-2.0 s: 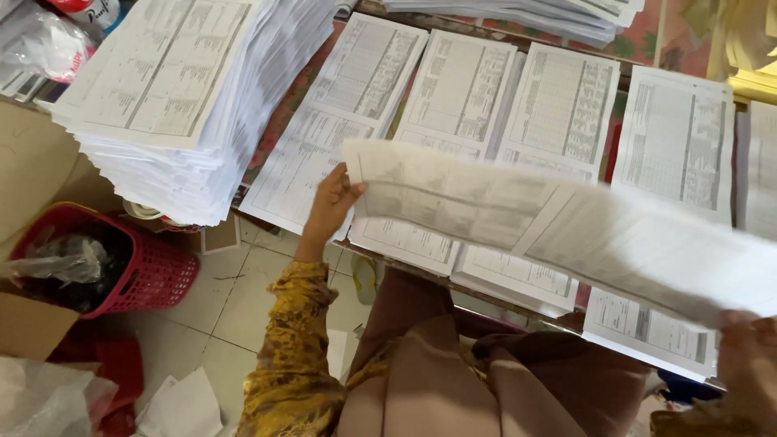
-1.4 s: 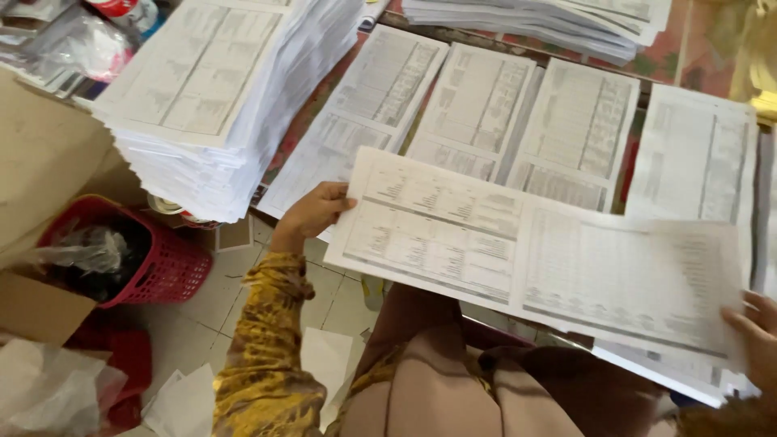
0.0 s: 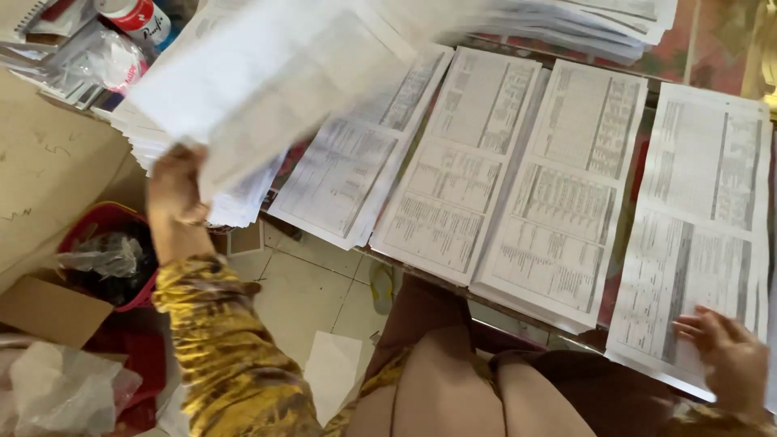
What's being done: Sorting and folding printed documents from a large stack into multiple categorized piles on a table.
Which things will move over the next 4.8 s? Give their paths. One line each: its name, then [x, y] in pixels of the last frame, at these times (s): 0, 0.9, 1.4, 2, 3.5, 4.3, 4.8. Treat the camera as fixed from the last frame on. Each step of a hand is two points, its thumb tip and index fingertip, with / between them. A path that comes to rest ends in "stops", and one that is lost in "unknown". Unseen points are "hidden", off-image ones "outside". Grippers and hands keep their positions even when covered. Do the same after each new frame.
set of long printed sheets: [318, 58] [260, 15] hidden hidden hidden hidden hidden
left hand: [214, 178]/[212, 155] [159, 122]/[149, 122] unknown
right hand: [698, 331]/[694, 311] [708, 317]/[700, 312] [768, 366]/outside outside [694, 358]/[674, 353] [678, 358]/[675, 346] outside

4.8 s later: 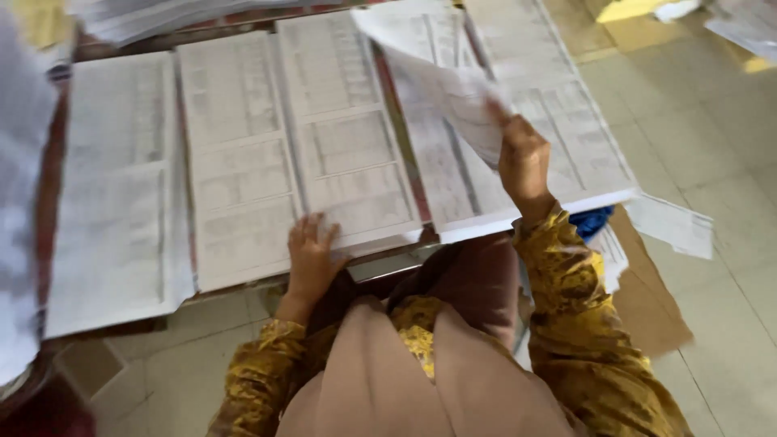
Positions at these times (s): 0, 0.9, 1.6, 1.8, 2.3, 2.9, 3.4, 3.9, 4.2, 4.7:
set of long printed sheets: [435, 75] [326, 132] [277, 128] [275, 144] [284, 135] [233, 44] [242, 156] [237, 176] [233, 180] [160, 193]
left hand: [347, 256]/[337, 220] [322, 216]/[322, 206] [229, 260]/[230, 262] [205, 245]/[181, 225] [107, 303]/[110, 292] [231, 279]/[246, 241] [212, 334]/[180, 330] [198, 310]/[191, 289] [221, 307]/[204, 292] [80, 389]/[74, 387]
right hand: [507, 132]/[491, 111] [372, 214]/[375, 215] [257, 251]/[256, 246] [271, 224]/[271, 216] [308, 142]/[309, 120] [203, 60]/[180, 51] [258, 263]/[201, 256] [225, 303]/[198, 272] [242, 285]/[215, 273] [320, 182]/[312, 188]

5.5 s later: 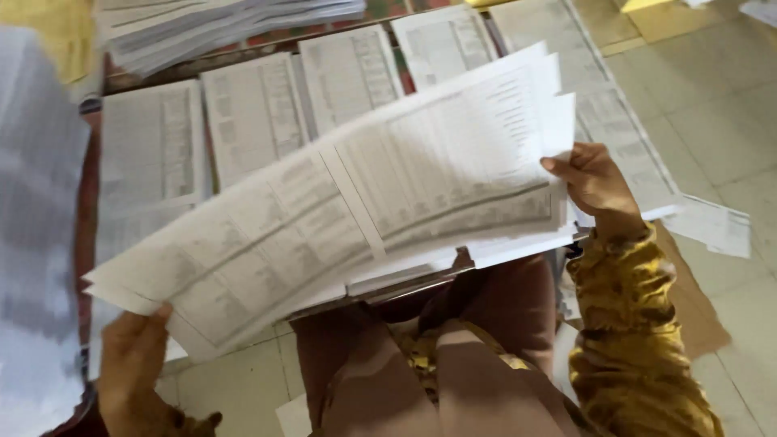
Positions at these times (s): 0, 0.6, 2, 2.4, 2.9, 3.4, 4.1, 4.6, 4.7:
set of long printed sheets: [352, 200] [398, 182] [390, 197] [387, 201] [391, 235] [359, 234] outside outside outside
left hand: [164, 308]/[167, 293] [223, 249]/[225, 238] [214, 258]/[184, 243] [213, 255]/[217, 246] [256, 254]/[241, 248] [201, 288]/[205, 270] outside outside outside
right hand: [546, 163]/[535, 149] [554, 198]/[550, 191] [548, 190]/[549, 180] [547, 185]/[548, 178] [538, 206]/[536, 185] unknown

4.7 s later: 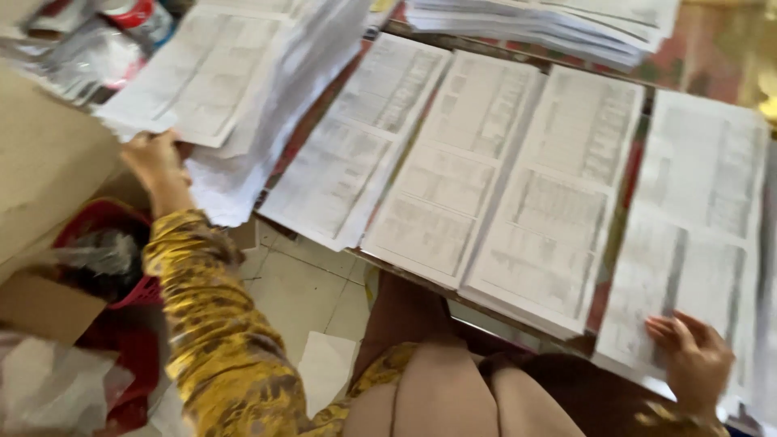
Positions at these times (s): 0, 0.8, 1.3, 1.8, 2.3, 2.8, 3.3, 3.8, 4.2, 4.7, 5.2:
set of long printed sheets: hidden outside [746, 267] [708, 221] [588, 187] [590, 168] [471, 165] [524, 172] [601, 93] [438, 161] [420, 167]
left hand: [177, 130]/[173, 134] [589, 304]/[609, 289] [639, 357]/[636, 355] [520, 306]/[535, 269] [502, 301]/[510, 290] [441, 268]/[433, 227] [414, 250]/[411, 239] [312, 225]/[313, 229] [379, 215]/[399, 197] [378, 292]/[390, 269] [348, 271]/[351, 269]
right hand: [675, 319]/[670, 316] outside [689, 367]/[690, 354] outside [552, 303]/[544, 287] [648, 221]/[649, 180] [431, 259]/[428, 252] [579, 195]/[589, 186] [691, 108]/[700, 71] [412, 256]/[386, 237] [391, 269]/[372, 262]

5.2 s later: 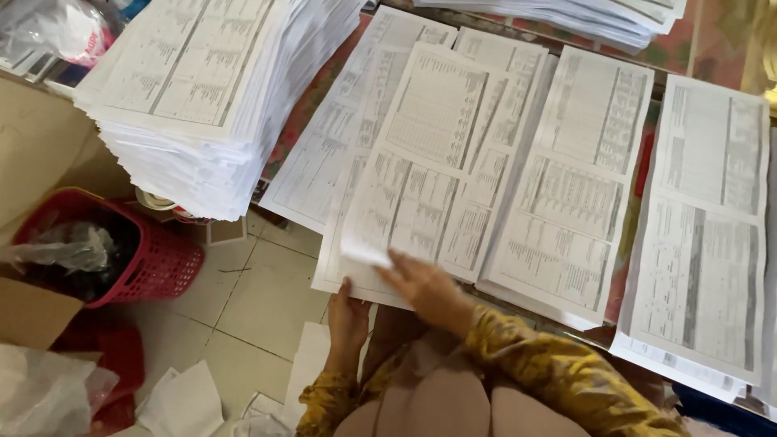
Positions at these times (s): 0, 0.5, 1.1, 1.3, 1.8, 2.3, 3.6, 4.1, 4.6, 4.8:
set of long printed sheets: [419, 161] [395, 161] [383, 161] [421, 189] [573, 274] [656, 257] [591, 256] [621, 263] [537, 156] outside
left hand: [348, 275]/[349, 272] [346, 287]/[352, 274] [292, 283]/[300, 276] [265, 285]/[272, 265] [356, 215]/[362, 219] [440, 189]/[441, 173] [419, 188]/[420, 174] [423, 204]/[422, 216] [266, 238]/[292, 193] [193, 180]/[196, 162]
right hand: [398, 275]/[378, 268] [385, 286]/[358, 269] [494, 240]/[495, 218] [588, 232]/[549, 228] [758, 333]/[737, 302] [772, 354]/[775, 374] [774, 357]/[772, 354] unknown

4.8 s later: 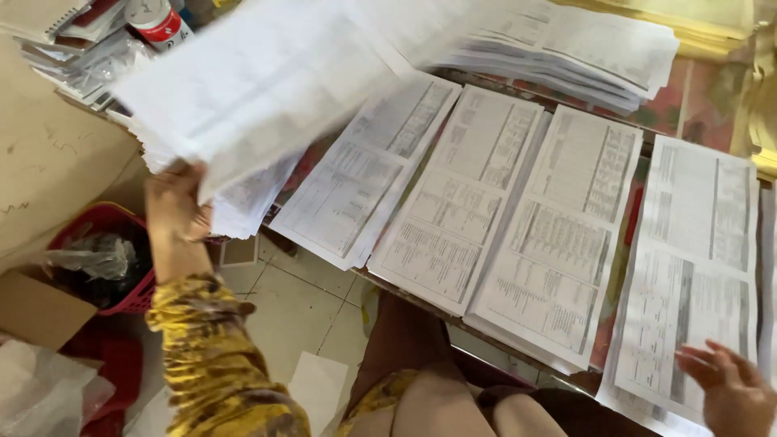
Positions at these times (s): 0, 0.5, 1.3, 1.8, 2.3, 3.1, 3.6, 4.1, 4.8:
set of long printed sheets: [358, 49] [282, 37] hidden hidden hidden [260, 56] stops
set of long printed sheets: outside outside outside outside [675, 260] [589, 214] [468, 195] [521, 198] [452, 176]
left hand: [210, 190]/[215, 175] [180, 155]/[172, 132] [476, 224]/[482, 209] [617, 394]/[631, 382] [591, 353]/[613, 317] [454, 304]/[455, 252] [413, 283]/[410, 278] [331, 258]/[339, 254] [407, 312]/[424, 294]
right hand: [722, 352]/[702, 349] [714, 376]/[707, 369] outside outside [731, 379]/[733, 356] [648, 269]/[662, 226] [413, 297]/[421, 287] [581, 223]/[596, 208] [430, 260]/[399, 242]

